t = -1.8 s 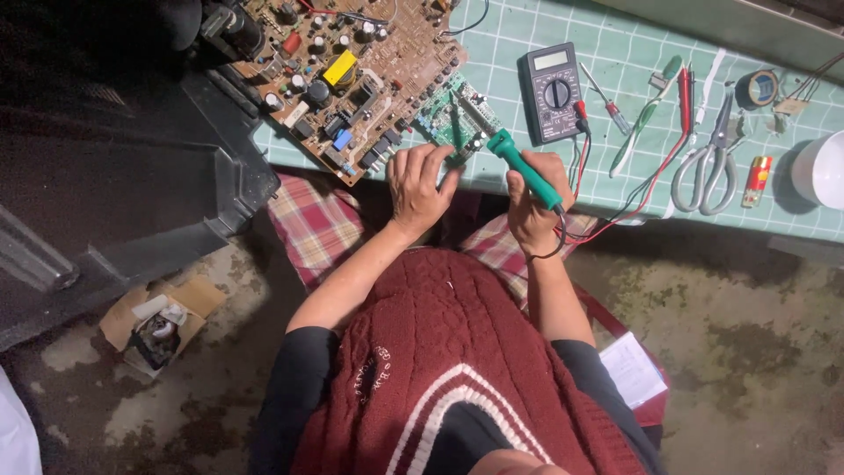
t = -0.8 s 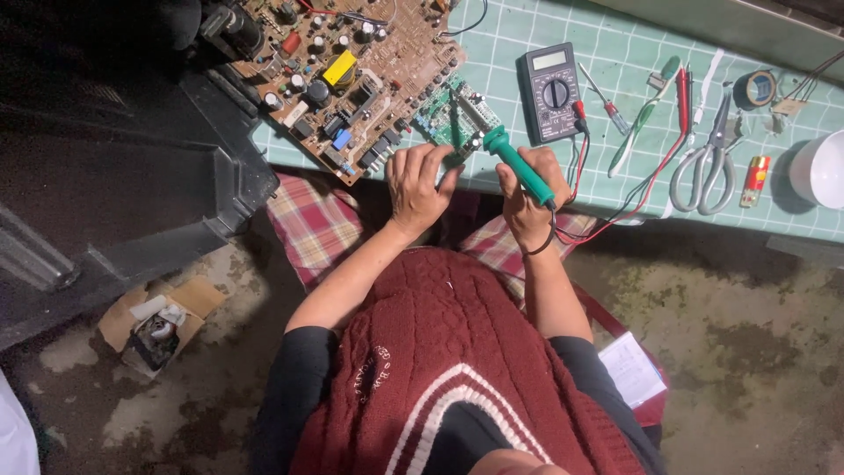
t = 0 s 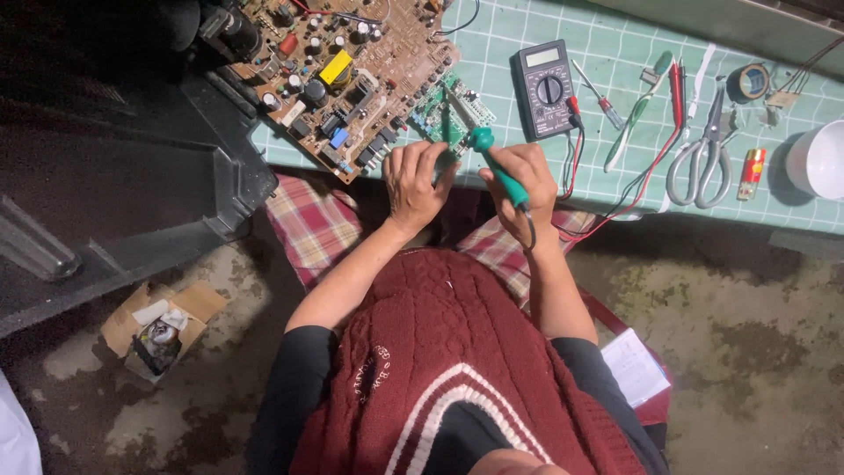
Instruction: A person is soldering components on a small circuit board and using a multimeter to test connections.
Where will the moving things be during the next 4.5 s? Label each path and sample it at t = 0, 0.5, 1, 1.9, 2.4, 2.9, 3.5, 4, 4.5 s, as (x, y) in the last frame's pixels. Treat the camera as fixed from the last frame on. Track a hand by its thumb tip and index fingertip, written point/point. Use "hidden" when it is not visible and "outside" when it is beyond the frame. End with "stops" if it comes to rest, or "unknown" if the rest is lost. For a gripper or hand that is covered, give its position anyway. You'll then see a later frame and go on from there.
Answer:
green-handled soldering iron: (489, 152) (494, 150) (499, 175) (489, 181) (511, 164) (497, 165) (500, 159) (501, 161) (530, 178)
right hand: (482, 165)/(491, 147) (484, 165)/(500, 143) (503, 186)/(508, 165) (481, 192)/(493, 172) (513, 178)/(521, 159) (489, 181)/(501, 160) (493, 171)/(501, 152) (492, 173)/(499, 150) (522, 193)/(525, 174)

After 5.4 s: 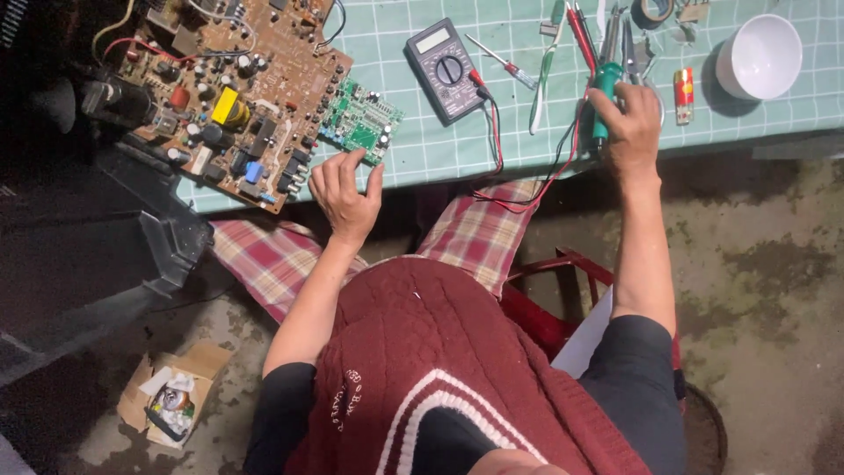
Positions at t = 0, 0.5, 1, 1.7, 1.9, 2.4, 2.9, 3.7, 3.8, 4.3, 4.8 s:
green and white toothbrush: (545, 69) (545, 69) (546, 59) (612, 20) (604, 23) (583, 33) (513, 69) (508, 61) (507, 66) (485, 105) (465, 149)
left hand: (379, 163)/(361, 149) (378, 165)/(359, 151) (390, 171)/(359, 151) (570, 260)/(556, 242) (583, 262)/(562, 230) (575, 300)/(568, 304) (569, 292)/(573, 298) (570, 311)/(560, 284) (573, 324)/(569, 299) (561, 313)/(550, 292) (399, 176)/(387, 167)
right hand: (598, 109)/(592, 90) (600, 112)/(582, 81) (539, 102)/(545, 80) (611, 42)/(626, 8) unknown

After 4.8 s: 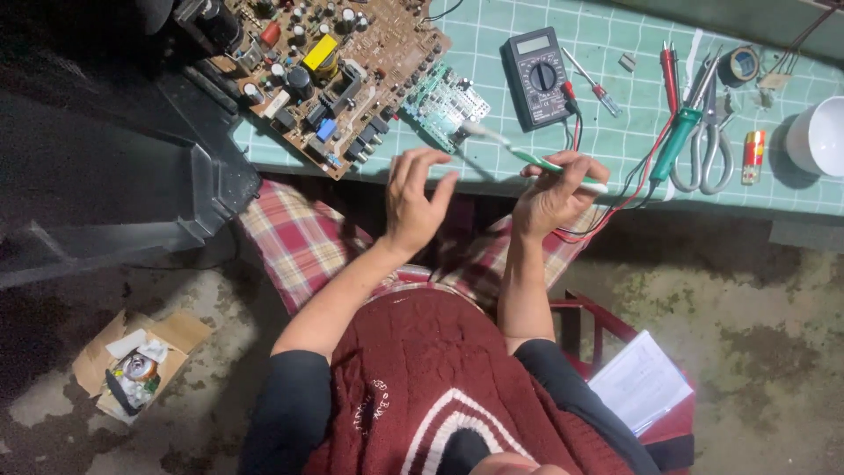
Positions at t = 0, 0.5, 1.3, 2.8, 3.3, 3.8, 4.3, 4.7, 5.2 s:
green and white toothbrush: (533, 158) (520, 150) (516, 143) (536, 181) (529, 156) (490, 161) (478, 156) (470, 156) (456, 190)
left hand: (457, 170)/(449, 157) (467, 150)/(446, 130) (460, 152)/(447, 127) (463, 147)/(448, 126) (460, 147)/(446, 126) (466, 150)/(446, 121) (460, 151)/(437, 114) (456, 153)/(431, 113) (463, 148)/(429, 113)
right hand: (592, 159)/(580, 163) (557, 155)/(551, 168) (544, 153)/(542, 166) (578, 189)/(566, 196) (563, 171)/(557, 176) (505, 180)/(498, 176) (489, 185)/(478, 173) (478, 184)/(470, 171) (470, 214)/(460, 208)

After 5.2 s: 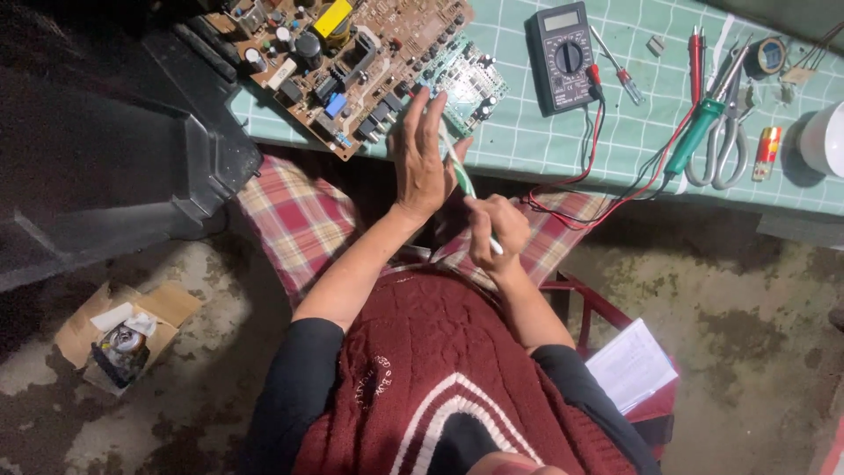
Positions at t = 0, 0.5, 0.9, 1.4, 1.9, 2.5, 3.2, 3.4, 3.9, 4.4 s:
green and white toothbrush: (464, 181) (482, 160) (473, 160) (455, 184) (466, 159) (488, 187) (498, 208) (491, 198) (493, 198) (509, 206)
right hand: (478, 207)/(467, 200) (478, 183)/(478, 177) (455, 179)/(460, 184) (438, 201)/(450, 221) (455, 178)/(458, 182) (484, 208)/(487, 212) (502, 225)/(505, 239) (498, 225)/(488, 219) (505, 220)/(492, 219) (531, 225)/(518, 220)

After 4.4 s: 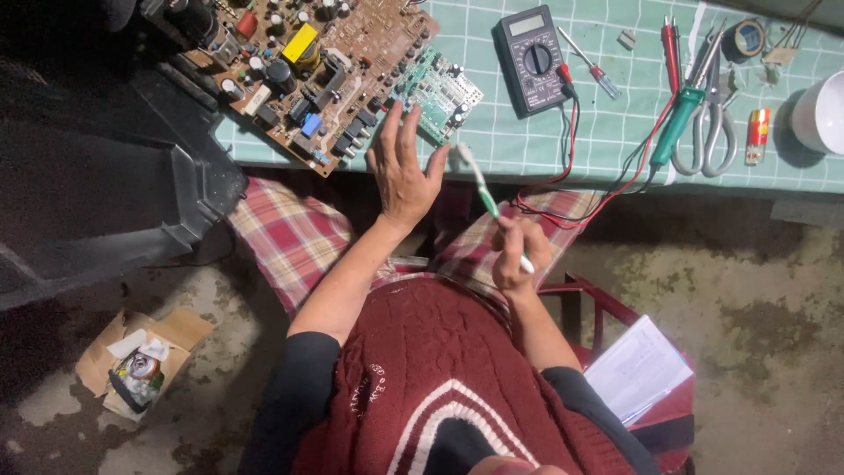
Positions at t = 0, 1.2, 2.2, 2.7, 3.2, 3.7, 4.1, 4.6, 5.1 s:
green and white toothbrush: (492, 207) (515, 141) (467, 127) (470, 114) (471, 99) (476, 97) (466, 131) (463, 101) (453, 131)
left hand: (451, 143)/(420, 107) (451, 140)/(423, 104) (450, 141)/(427, 105) (448, 140)/(421, 102) (447, 137)/(428, 106) (451, 135)/(431, 108) (450, 134)/(429, 103) (446, 129)/(445, 119) (443, 127)/(434, 123)
right hand: (516, 224)/(502, 220) (539, 156)/(535, 155) (490, 137)/(476, 142) (490, 130)/(476, 126) (514, 111)/(489, 112) (511, 110)/(492, 110) (489, 141)/(477, 150) (495, 115)/(479, 119) (489, 134)/(472, 144)

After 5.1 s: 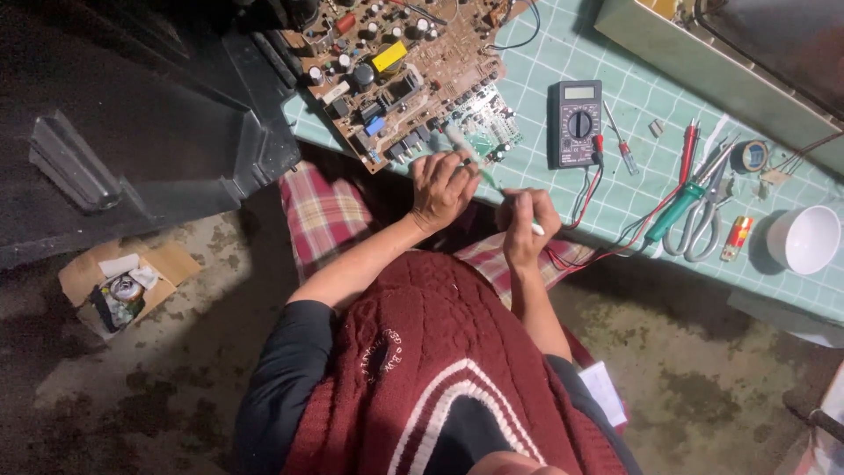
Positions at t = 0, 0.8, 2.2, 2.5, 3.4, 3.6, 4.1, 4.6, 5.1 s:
green and white toothbrush: (491, 181) (496, 164) (492, 177) (506, 168) (510, 188) (500, 202) (515, 183) (522, 160) (576, 109)
left hand: (480, 173)/(474, 166) (481, 171)/(477, 163) (476, 168)/(474, 165) (476, 168)/(475, 162) (480, 172)/(470, 153) (481, 174)/(467, 149) (480, 173)/(465, 147) stops
right hand: (522, 193)/(504, 196) (521, 181)/(507, 186) (521, 186)/(508, 200) (535, 184)/(519, 193) (546, 204)/(529, 212) (522, 209)/(513, 223) (534, 201)/(521, 209) (542, 170)/(539, 172) (620, 103)/(605, 117)

